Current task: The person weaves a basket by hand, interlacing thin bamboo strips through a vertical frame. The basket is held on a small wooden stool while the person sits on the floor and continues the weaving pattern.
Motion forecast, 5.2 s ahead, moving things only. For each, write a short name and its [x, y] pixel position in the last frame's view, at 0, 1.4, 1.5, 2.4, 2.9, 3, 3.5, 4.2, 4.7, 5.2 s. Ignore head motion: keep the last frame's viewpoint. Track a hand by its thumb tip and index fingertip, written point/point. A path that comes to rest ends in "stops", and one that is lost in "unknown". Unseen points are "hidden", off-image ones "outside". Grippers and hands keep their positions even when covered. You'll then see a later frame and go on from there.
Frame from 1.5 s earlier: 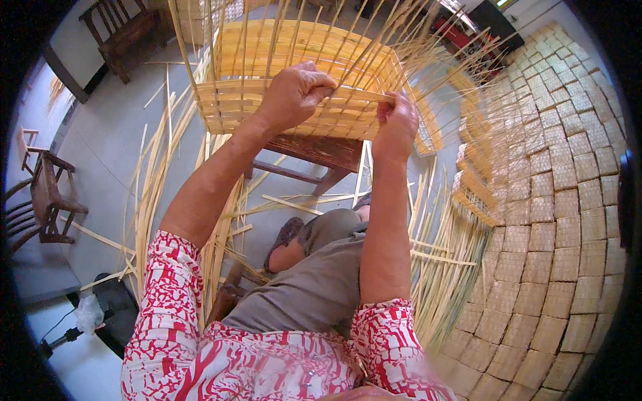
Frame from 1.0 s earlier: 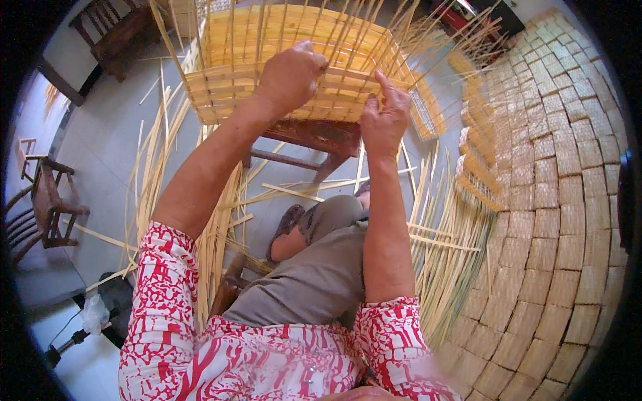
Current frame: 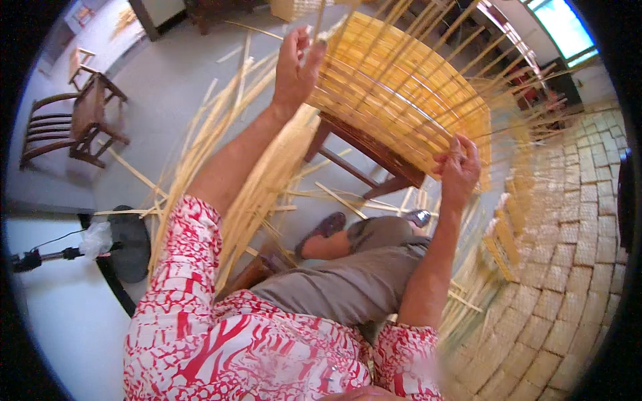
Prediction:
long flat bamboo strip: hidden hidden hidden hidden hidden hidden hidden hidden [215, 130] [301, 29]
left hand: [322, 48]/[308, 32] outside outside outside [165, 396]/outside outside/[190, 393] [296, 263]/[302, 259] [240, 211]/[238, 207] [209, 144]/[214, 145] [269, 87]/[281, 58]
right hand: [453, 138]/[449, 141] [403, 341]/[393, 344] [385, 344]/[379, 345] [353, 364]/[353, 358] [359, 363]/[359, 358] [372, 355]/[372, 350] [475, 262]/[478, 251] [395, 204]/[391, 196] [370, 204]/[369, 194] [419, 237]/[433, 183]

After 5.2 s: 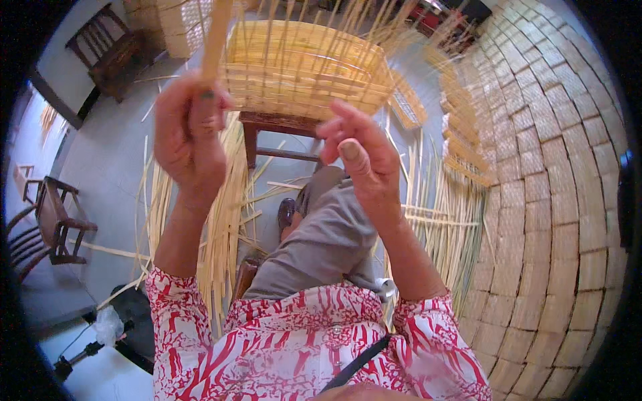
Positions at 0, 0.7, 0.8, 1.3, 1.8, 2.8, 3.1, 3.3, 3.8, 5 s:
partly woven bamboo basket: [304, 72] [304, 72] [304, 72] [304, 72] [304, 72] [300, 73] [305, 74] [297, 76] [302, 73] [281, 67]
long flat bamboo strip: [213, 60] [340, 160] [323, 160] [378, 132] [376, 126] [401, 60] [407, 63] [398, 60] [402, 50] [361, 56]
left hand: [207, 97]/[208, 79] [272, 175]/[271, 173] [244, 181]/[240, 180] [216, 183]/[211, 186] [236, 124]/[231, 107] [279, 7]/[262, 17] [337, 50]/[338, 30] [336, 48]/[325, 2] [372, 53]/[365, 20] [334, 93]/[338, 80]
right hand: [342, 149]/[337, 114] [405, 144]/[391, 136] [406, 143]/[394, 135] [385, 130]/[375, 127] [491, 115]/[480, 109] [404, 83]/[396, 86] [404, 84]/[395, 88] [395, 84]/[387, 88] [398, 85]/[389, 91] [401, 92]/[397, 98]

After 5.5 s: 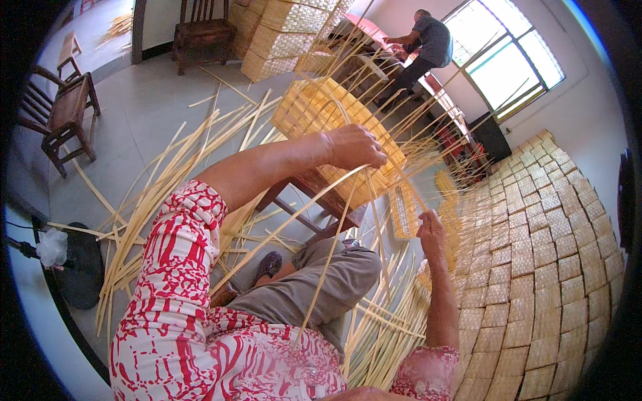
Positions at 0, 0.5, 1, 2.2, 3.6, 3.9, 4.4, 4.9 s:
partly woven bamboo basket: [338, 135] [343, 144] [338, 142] [339, 145] [337, 147] [339, 145] [342, 147] [342, 157]
long flat bamboo strip: [399, 172] [405, 189] [405, 186] [405, 198] [406, 199] [407, 201] [396, 192] [382, 188]
left hand: [373, 168]/[378, 163] [363, 28]/[334, 8] [352, 116]/[342, 126] [341, 123]/[331, 127] [341, 133]/[343, 131] [343, 131]/[345, 129] [334, 129]/[339, 123] [372, 155]/[371, 151]
right hand: [424, 215]/[421, 219] [421, 226]/[416, 229] [423, 222]/[418, 227] [419, 228]/[417, 227] [409, 204]/[404, 201] [410, 204]/[405, 202] [402, 201]/[401, 199] [384, 192]/[382, 190]

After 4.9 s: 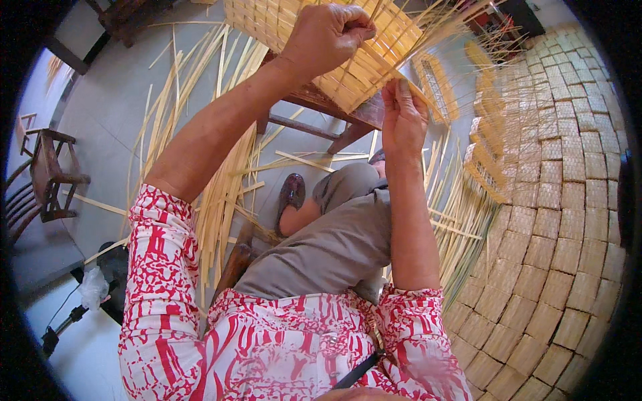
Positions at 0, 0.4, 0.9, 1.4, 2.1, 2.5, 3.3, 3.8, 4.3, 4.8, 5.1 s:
partly woven bamboo basket: [336, 45] [334, 48] [341, 48] [334, 43] [328, 42] [332, 42] [327, 39] [321, 29] [331, 51] [334, 76] [333, 84]
long flat bamboo strip: [401, 78] [404, 80] [405, 79] [401, 77] [407, 80] [406, 76] [404, 81] [352, 72] [346, 82] [341, 106] [347, 113]
left hand: [371, 33]/[368, 28] [384, 36]/[380, 35] [366, 3]/outside outside [346, 1]/outside outside [377, 59]/[373, 56] [334, 64]/[333, 57] [331, 83]/[332, 76] [334, 104]/[342, 86] [343, 114]/[328, 109]
right hand: [406, 84]/[402, 79] [406, 85]/[404, 81] [410, 88]/[407, 82] [408, 86]/[404, 81] [419, 89]/[414, 86] [411, 87]/[405, 83] [392, 77]/[387, 70] [352, 80]/[362, 77] [350, 86]/[362, 84] [347, 103]/[359, 99] [350, 105]/[350, 94]

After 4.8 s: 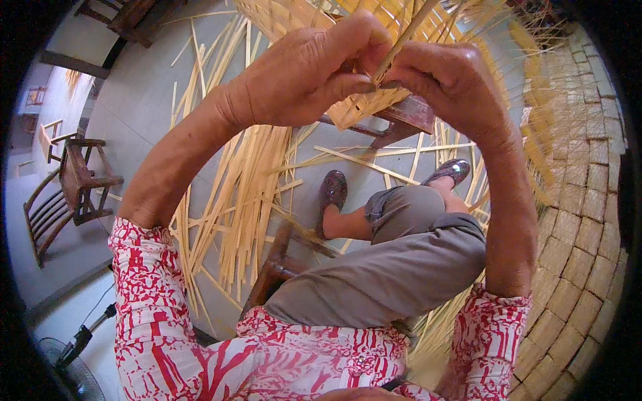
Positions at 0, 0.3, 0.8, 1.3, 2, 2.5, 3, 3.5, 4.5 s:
partly woven bamboo basket: [366, 45] [365, 54] outside outside outside outside outside outside [319, 7]
long flat bamboo strip: [379, 82] [388, 90] [368, 15] [425, 38] [430, 87] [455, 56] [460, 42] [463, 31] [451, 49]
left hand: [370, 79]/[378, 55] [382, 90]/[363, 85] [333, 32]/[333, 20] [341, 40]/[331, 34] [346, 34]/[347, 23] [342, 29]/[342, 23] [348, 20]/[340, 10] [345, 35]/[335, 11] [280, 43]/[280, 5]
right hand: [387, 77]/[401, 73] [391, 80]/[389, 67] [377, 24]/[394, 19] outside outside outside [484, 52]/[471, 39] [529, 28]/[481, 7] [424, 41]/[420, 39]

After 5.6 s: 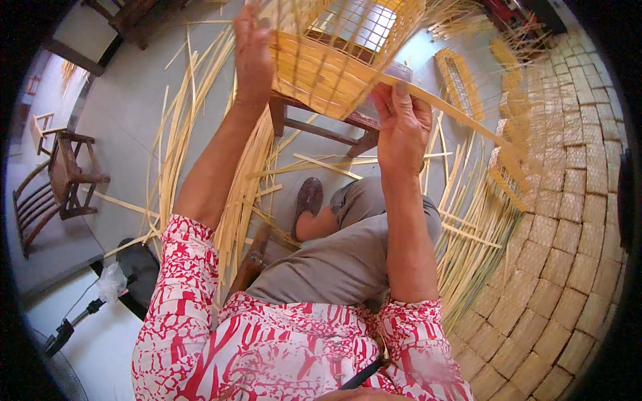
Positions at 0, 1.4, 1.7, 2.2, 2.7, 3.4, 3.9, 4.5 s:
partly woven bamboo basket: [336, 50] [321, 45] [311, 39] [310, 63] [313, 93] [314, 23] [321, 20] [320, 12]
long flat bamboo strip: [426, 96] [395, 84] [362, 84] [322, 106] [321, 121] [340, 67] [419, 66] [409, 156]
left hand: [267, 26]/[271, 9] [327, 70]/[324, 66] [320, 73]/[315, 69] [310, 108]/[307, 101] [310, 120]/[321, 98] [310, 75]/[305, 69] [301, 77]/[293, 72] [310, 76]/[308, 63]
right hand: [402, 87]/[397, 81] [353, 79]/[345, 85] [346, 75]/[361, 77] [325, 103]/[350, 103] [325, 116]/[343, 105] [347, 78]/[351, 61] [406, 59]/[395, 51] [378, 29]/[350, 34]

